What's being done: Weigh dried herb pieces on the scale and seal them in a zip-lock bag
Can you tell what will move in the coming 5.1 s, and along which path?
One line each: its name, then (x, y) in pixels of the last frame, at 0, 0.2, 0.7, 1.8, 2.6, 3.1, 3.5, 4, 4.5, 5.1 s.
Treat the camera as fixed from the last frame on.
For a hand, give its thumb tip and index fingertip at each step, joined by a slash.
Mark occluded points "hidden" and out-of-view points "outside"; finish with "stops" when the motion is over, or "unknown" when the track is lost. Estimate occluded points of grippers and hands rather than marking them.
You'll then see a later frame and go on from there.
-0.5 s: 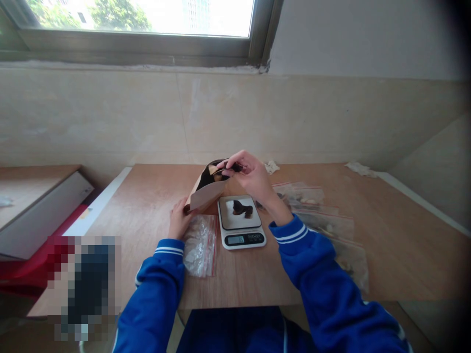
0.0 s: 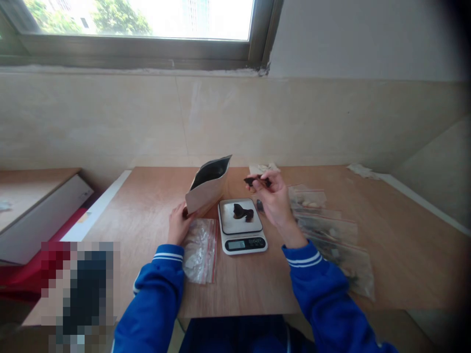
brown kraft paper pouch: (208, 190) (209, 190) (207, 189) (210, 192) (218, 211) (218, 215) (211, 208) (209, 197) (199, 182) (201, 184)
bunch of dried herb pieces: (256, 181) (243, 213) (237, 220) (240, 215) stops
right hand: (254, 184)/(264, 181) (238, 214)/(240, 212) (236, 220)/(235, 218) (258, 200)/(246, 200) unknown

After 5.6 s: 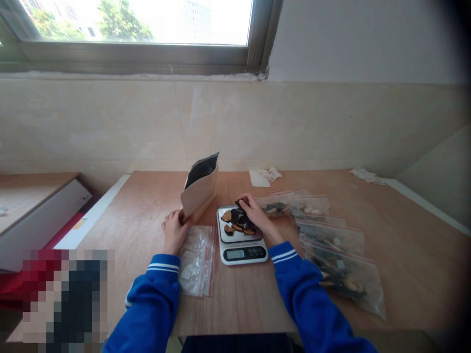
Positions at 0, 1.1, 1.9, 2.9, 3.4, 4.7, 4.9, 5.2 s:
small dark dried herb slice: hidden hidden hidden hidden hidden (251, 236) (254, 232) (265, 224)
right hand: (241, 199)/(240, 201) (231, 224)/(225, 220) (259, 223)/(259, 221) (257, 234)/(253, 231) (265, 233)/(263, 233) (260, 240)/(257, 239) (262, 238)/(259, 236) (274, 232)/(272, 229)

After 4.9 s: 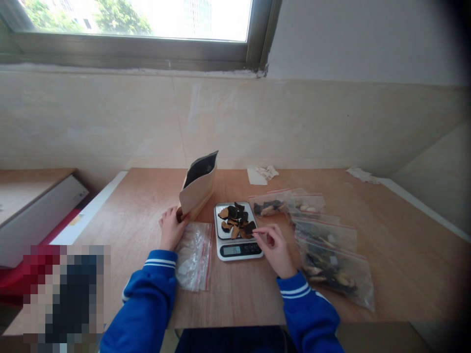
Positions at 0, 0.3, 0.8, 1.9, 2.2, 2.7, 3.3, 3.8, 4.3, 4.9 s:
brown kraft paper pouch: (199, 187) (198, 187) (200, 189) (201, 191) (201, 191) (201, 191) (198, 188) (189, 181) stops
clear zip-lock bag with red seal: (194, 256) (194, 256) (194, 256) (194, 256) (194, 256) (180, 257) (193, 255) (193, 255) (193, 255) (197, 245)
small dark dried herb slice: (250, 228) (261, 221) (280, 245) hidden hidden hidden hidden hidden hidden hidden
left hand: (188, 214)/(183, 213) (188, 214)/(183, 211) (189, 213)/(174, 202) (182, 218)/(169, 212) (199, 253)/(203, 243) (202, 256)/(203, 244) (196, 224)/(188, 212) (178, 196)/(173, 192) (198, 246)/(195, 230) (197, 248)/(195, 236)
right hand: (258, 235)/(255, 232) (270, 228)/(268, 226) (288, 253)/(286, 250) (287, 246)/(280, 243) (279, 280)/(270, 278) (259, 280)/(249, 278) (261, 284)/(250, 282) (237, 288)/(227, 292) (221, 285)/(212, 289) (222, 254)/(221, 241)

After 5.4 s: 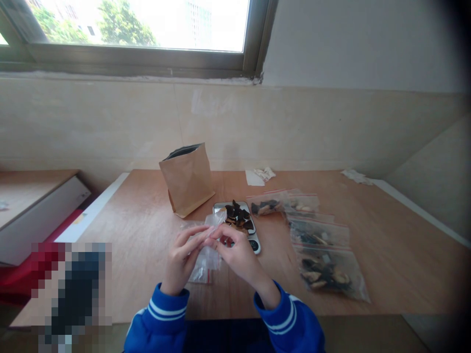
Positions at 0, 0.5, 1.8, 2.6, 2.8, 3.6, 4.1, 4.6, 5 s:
clear zip-lock bag with red seal: (206, 247) (199, 228) (200, 223) (203, 223) (205, 224) stops
left hand: (203, 244)/(213, 231) (178, 216)/(184, 209) (184, 218)/(188, 211) (194, 221)/(195, 212) (193, 221)/(195, 212) (192, 230)/(195, 217) (192, 230)/(195, 219) (192, 229)/(195, 218) (188, 228)/(192, 218)
right hand: (205, 238)/(210, 247) (242, 221)/(237, 219) (250, 213)/(248, 211) (221, 199)/(212, 195) (255, 206)/(247, 203) (247, 213)/(243, 207) (237, 231)/(233, 224) (239, 218)/(236, 209) (237, 210)/(229, 209)

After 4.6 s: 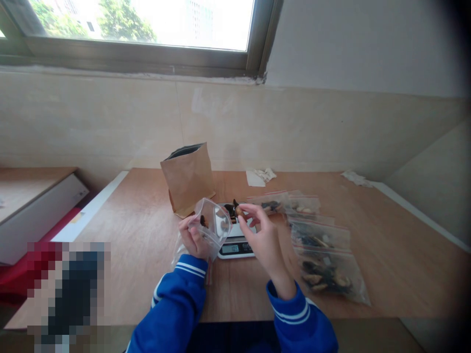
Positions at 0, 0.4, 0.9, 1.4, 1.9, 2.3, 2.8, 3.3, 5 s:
bunch of dried herb pieces: (232, 212) (232, 212) (232, 212) (232, 212) (232, 211) (234, 213) (241, 221) hidden (223, 212)
right hand: (241, 220)/(238, 210) (239, 211)/(230, 210) (228, 228)/(223, 226) (234, 225)/(229, 224) (235, 208)/(229, 202) (232, 222)/(234, 208) (241, 222)/(238, 217) (230, 211)/(224, 204) (221, 206)/(214, 205)

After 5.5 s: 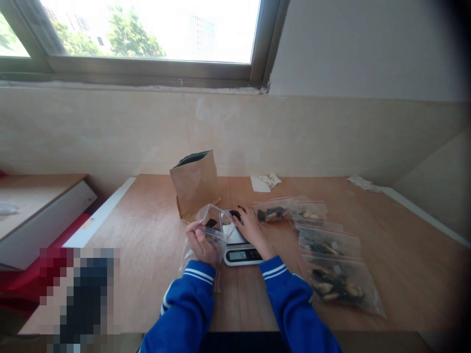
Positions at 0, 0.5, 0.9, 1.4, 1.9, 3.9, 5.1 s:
clear zip-lock bag with red seal: (210, 230) (212, 231) (213, 232) (212, 232) (214, 232) (213, 234) (246, 256)
bunch of dried herb pieces: (235, 215) (245, 215) hidden hidden hidden (219, 242) (252, 260)
left hand: (196, 231)/(201, 224) (196, 232)/(201, 224) (197, 231)/(201, 224) (196, 231)/(201, 224) (196, 232)/(201, 225) (192, 231)/(191, 220) (220, 243)/(224, 242)
right hand: (235, 216)/(232, 211) (249, 212)/(243, 207) (238, 208)/(232, 205) (242, 214)/(237, 210) (237, 211)/(229, 209) (226, 231)/(223, 220) (269, 251)/(264, 246)

